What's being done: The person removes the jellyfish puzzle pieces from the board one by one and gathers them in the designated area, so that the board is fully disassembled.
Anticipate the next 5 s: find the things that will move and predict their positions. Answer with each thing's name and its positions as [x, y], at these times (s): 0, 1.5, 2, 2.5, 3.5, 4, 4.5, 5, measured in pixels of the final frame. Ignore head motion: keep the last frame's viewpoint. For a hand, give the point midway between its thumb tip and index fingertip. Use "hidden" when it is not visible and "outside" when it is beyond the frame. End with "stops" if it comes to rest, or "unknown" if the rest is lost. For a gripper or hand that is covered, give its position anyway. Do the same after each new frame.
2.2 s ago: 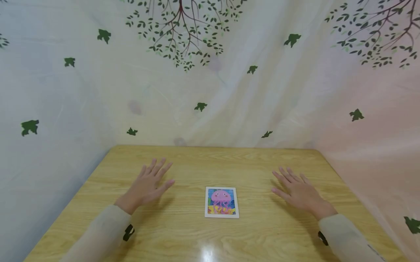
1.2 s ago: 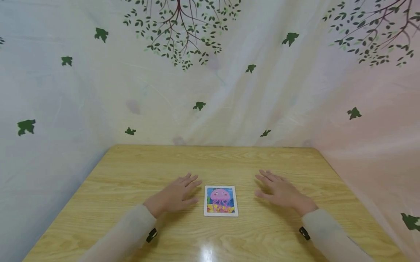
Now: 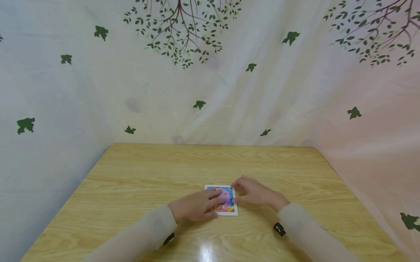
blue and pink corner puzzle piece: [228, 191] [229, 191] [228, 189] [236, 189] [284, 187] stops
right hand: [233, 193] [231, 192] [231, 190] [236, 187] [282, 185] [283, 186] [283, 185] [275, 182]

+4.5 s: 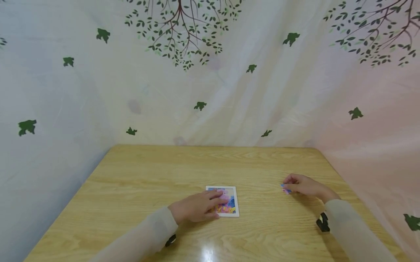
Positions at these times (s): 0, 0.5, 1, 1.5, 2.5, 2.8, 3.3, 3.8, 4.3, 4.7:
pink jellyfish eyes puzzle piece: [222, 191] [222, 191] [222, 191] [222, 191] [222, 191] [222, 191] [219, 190] [220, 191] [222, 191] [242, 187]
right hand: [284, 186] [276, 183] [259, 184] [236, 190] [225, 194] [224, 194] [224, 192] [221, 189] [225, 188] [243, 184]

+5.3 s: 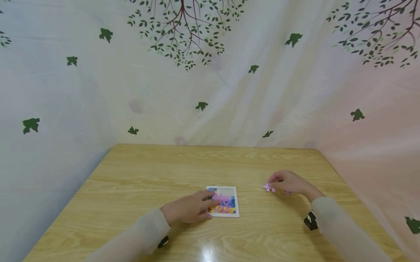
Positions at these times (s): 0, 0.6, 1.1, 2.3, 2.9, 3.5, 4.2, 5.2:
right hand: [268, 184] [273, 187] [273, 187] [252, 186] [232, 189] [218, 193] [218, 193] [213, 189]

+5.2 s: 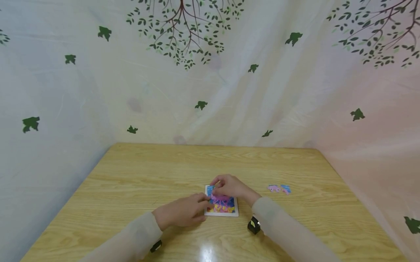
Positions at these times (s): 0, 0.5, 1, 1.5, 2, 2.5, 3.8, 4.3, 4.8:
light blue and pink corner puzzle piece: [211, 191] [219, 188] [242, 185] [258, 186] [262, 187] [262, 188] hidden hidden [262, 187]
left hand: [210, 212] [210, 212] [210, 212] [210, 212] [211, 212] [211, 212] [222, 213] stops
right hand: [212, 189] [220, 185] [243, 182] [258, 183] [262, 185] [262, 186] [254, 187] [240, 194] [231, 200]

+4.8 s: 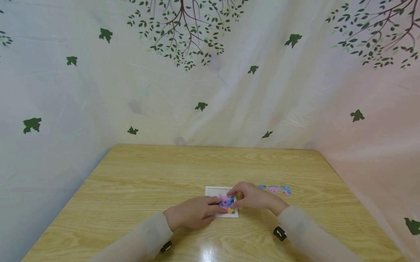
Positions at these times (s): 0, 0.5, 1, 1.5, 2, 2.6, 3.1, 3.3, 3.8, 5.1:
purple and dark blue edge puzzle piece: [230, 202] [230, 202] [230, 200] [229, 198] [228, 198] [247, 197] [275, 199] [284, 200] [288, 200] [290, 201]
right hand: [230, 201] [230, 202] [230, 202] [230, 201] [229, 197] [247, 196] [273, 198] [283, 199] stops

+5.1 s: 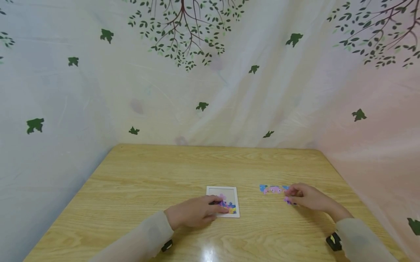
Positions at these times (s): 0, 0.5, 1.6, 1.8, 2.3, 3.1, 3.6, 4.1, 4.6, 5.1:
pink jellyfish tentacles puzzle piece: [223, 201] [223, 201] [223, 201] [223, 201] [222, 201] [221, 200] [221, 198] [242, 196] [268, 199] [278, 201]
right hand: [286, 197] [277, 195] [228, 198] [225, 199] [223, 200] [223, 200] [222, 194] [241, 192] [267, 195] [276, 198]

